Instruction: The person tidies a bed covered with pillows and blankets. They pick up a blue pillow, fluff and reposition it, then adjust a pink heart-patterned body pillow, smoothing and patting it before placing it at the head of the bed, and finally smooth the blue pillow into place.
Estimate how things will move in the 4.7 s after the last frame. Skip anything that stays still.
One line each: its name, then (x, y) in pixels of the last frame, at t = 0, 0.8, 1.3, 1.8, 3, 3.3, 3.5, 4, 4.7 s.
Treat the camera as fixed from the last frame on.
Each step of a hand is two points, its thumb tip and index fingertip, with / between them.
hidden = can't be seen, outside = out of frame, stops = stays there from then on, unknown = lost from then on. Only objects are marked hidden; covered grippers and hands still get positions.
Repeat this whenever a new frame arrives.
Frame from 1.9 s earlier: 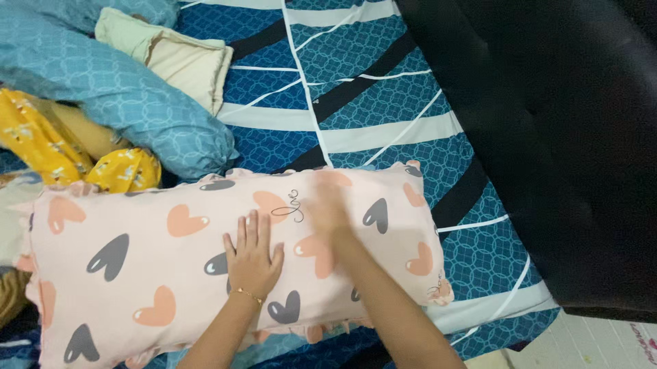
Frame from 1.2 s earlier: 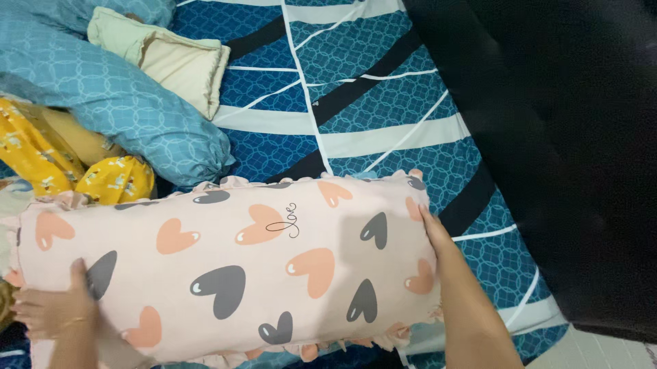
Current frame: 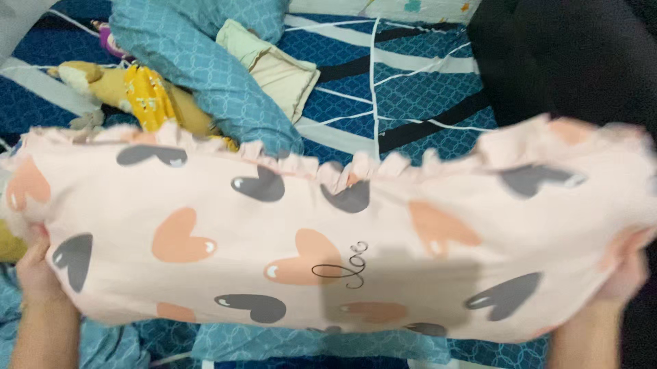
pink heart-patterned body pillow: (328, 241) (309, 321) (315, 328) (302, 242) (320, 263) (323, 261) (320, 267) (307, 268) (324, 276)
left hand: (55, 225)/(77, 202) (188, 213)/(201, 207) (205, 209)/(209, 198) (171, 148)/(183, 151) (246, 228)/(240, 198) (243, 235)/(236, 209) (259, 235)/(247, 203) (281, 239)/(270, 213) (374, 256)/(368, 226)
right hand: (625, 224)/(598, 215) (436, 250)/(425, 243) (471, 313)/(461, 300) (370, 261)/(388, 232) (250, 238)/(259, 209) (298, 220)/(310, 196) (306, 244)/(321, 222) (374, 245)/(394, 227) (393, 279)/(406, 256)

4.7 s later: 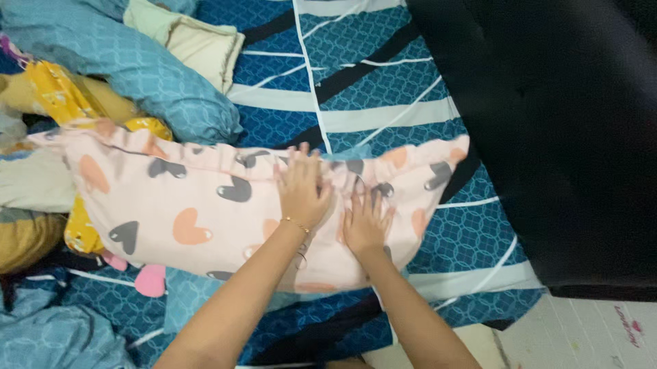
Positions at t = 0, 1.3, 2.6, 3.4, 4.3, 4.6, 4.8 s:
pink heart-patterned body pillow: (267, 213) (272, 209) (264, 206) (277, 210) (270, 178) (253, 193) (250, 191)
left hand: (322, 191)/(310, 164) (303, 189)/(300, 174) (183, 190)/(162, 163) (169, 191)/(166, 169) (122, 210)/(127, 193) (133, 208)/(121, 197) (185, 163)/(169, 158)
right hand: (345, 209)/(354, 186) (317, 200)/(324, 173) (192, 198)/(198, 167) (387, 195)/(380, 172) (390, 231)/(391, 222) (358, 243)/(373, 228) (312, 171)/(327, 147)

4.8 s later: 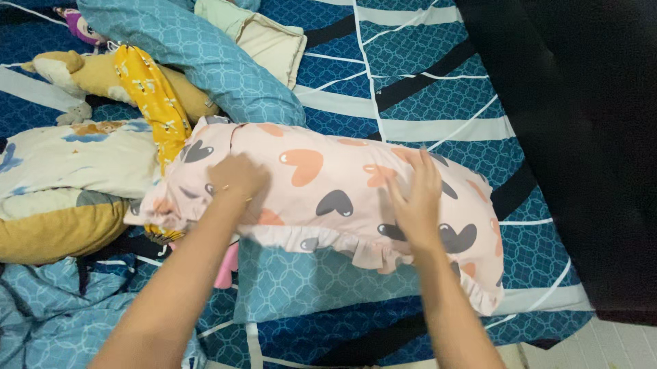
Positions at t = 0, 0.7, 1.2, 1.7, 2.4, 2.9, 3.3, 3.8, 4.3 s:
pink heart-patterned body pillow: (328, 197) (327, 206) (331, 199) (334, 202) (331, 211) (335, 217) stops
left hand: (262, 164)/(245, 158) (232, 174)/(223, 166) (249, 176)/(248, 175) (250, 187)/(248, 188) (291, 188)/(282, 163) (347, 212)/(340, 181) (358, 218)/(354, 188) (389, 223)/(385, 194) (428, 238)/(428, 209)
right hand: (392, 183)/(409, 162) (296, 181)/(302, 154) (242, 201)/(238, 180) (239, 217)/(232, 211) (353, 189)/(364, 171) (397, 206)/(417, 186) (418, 201)/(435, 183) (431, 213)/(446, 195) (437, 231)/(456, 216)

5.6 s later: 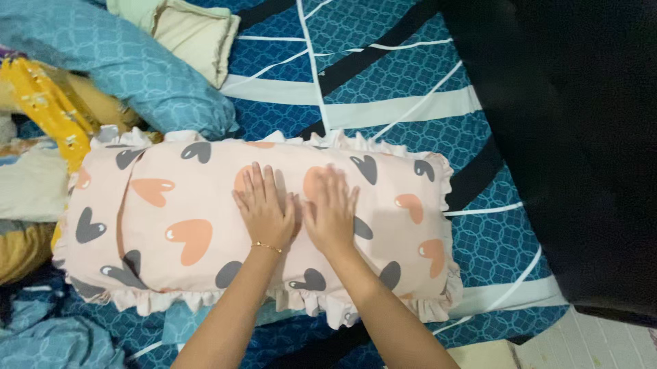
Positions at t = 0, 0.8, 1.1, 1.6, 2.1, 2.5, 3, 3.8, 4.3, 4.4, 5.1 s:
pink heart-patterned body pillow: (262, 223) (262, 223) (262, 223) (262, 223) (251, 217) (246, 211) (252, 212) (259, 216) (281, 227) (278, 226) (283, 215)
left hand: (291, 201)/(270, 173) (221, 211)/(191, 185) (203, 223)/(179, 192) (186, 220)/(161, 191) (147, 209)/(147, 207) (144, 212)/(141, 206) (156, 209)/(153, 204) (175, 214)/(174, 213) (157, 176)/(129, 175) (156, 180)/(141, 182) (122, 175)/(128, 184)
right hand: (308, 208)/(322, 178) (235, 213)/(243, 181) (215, 226)/(215, 194) (183, 221)/(180, 188) (172, 232)/(159, 209) (153, 212)/(139, 198) (160, 218)/(146, 212) (214, 183)/(216, 161) (348, 150)/(364, 141) (347, 162)/(361, 155) (336, 219)/(356, 208)

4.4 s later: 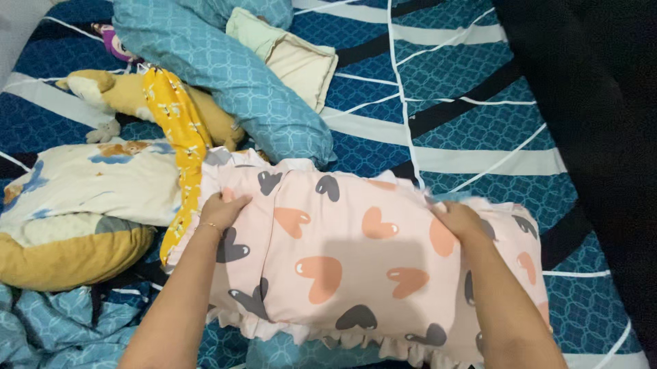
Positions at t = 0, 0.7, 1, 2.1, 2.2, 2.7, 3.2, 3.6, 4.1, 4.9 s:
pink heart-patterned body pillow: (359, 261) (384, 254) (399, 259) (522, 186) (542, 176) (544, 147) (504, 164) (523, 173) (510, 175) (523, 143)
blue patterned rectangular pillow: (313, 354) (313, 354) (313, 354) (313, 354) (313, 354) (313, 354) (313, 354) (313, 354) (313, 354) (369, 281)
left hand: (247, 199)/(228, 198) (218, 190)/(217, 198) (255, 189)/(247, 136) (409, 71)/(405, 68) (444, 50)/(440, 48) (452, 77)/(441, 59) (483, 184)/(460, 172) (483, 195)/(468, 170) (470, 236)/(468, 204) (269, 265)/(245, 258)
right hand: (430, 207)/(440, 202) (440, 267)/(457, 258) (450, 285)/(456, 270) outside outside (492, 226)/(489, 228) (588, 259)/(605, 283) (626, 280)/(628, 287) (546, 287)/(535, 289) (479, 274)/(483, 271)

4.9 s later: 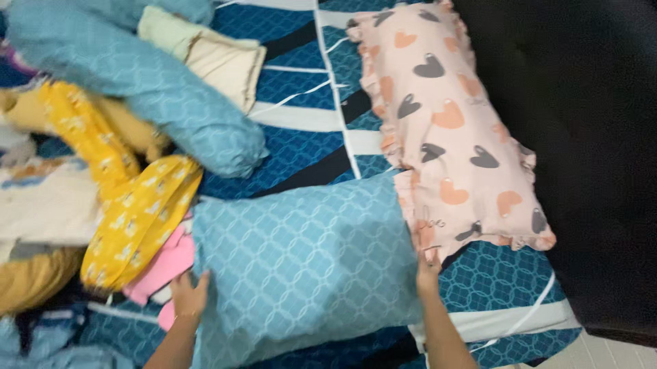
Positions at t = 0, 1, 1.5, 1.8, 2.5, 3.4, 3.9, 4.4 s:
blue patterned rectangular pillow: (306, 266) (239, 291) (216, 275) (257, 368) stops
long blue patterned bolster: (139, 82) (139, 82) (139, 82) (139, 81) (122, 95) (234, 266) (221, 288) (221, 288)
left hand: (211, 265)/(187, 261) (161, 275)/(139, 266) (234, 283)/(188, 235) (240, 279)/(198, 234) (233, 264)/(191, 224) (150, 276)/(173, 265) (214, 289)/(201, 257) (218, 268)/(190, 244)
right hand: (415, 245)/(423, 241) (354, 253)/(366, 243) (258, 185)/(280, 172) (250, 145)/(276, 152) (225, 86)/(221, 68) (446, 253)/(461, 234) (238, 295)/(234, 263) (276, 255)/(283, 233)

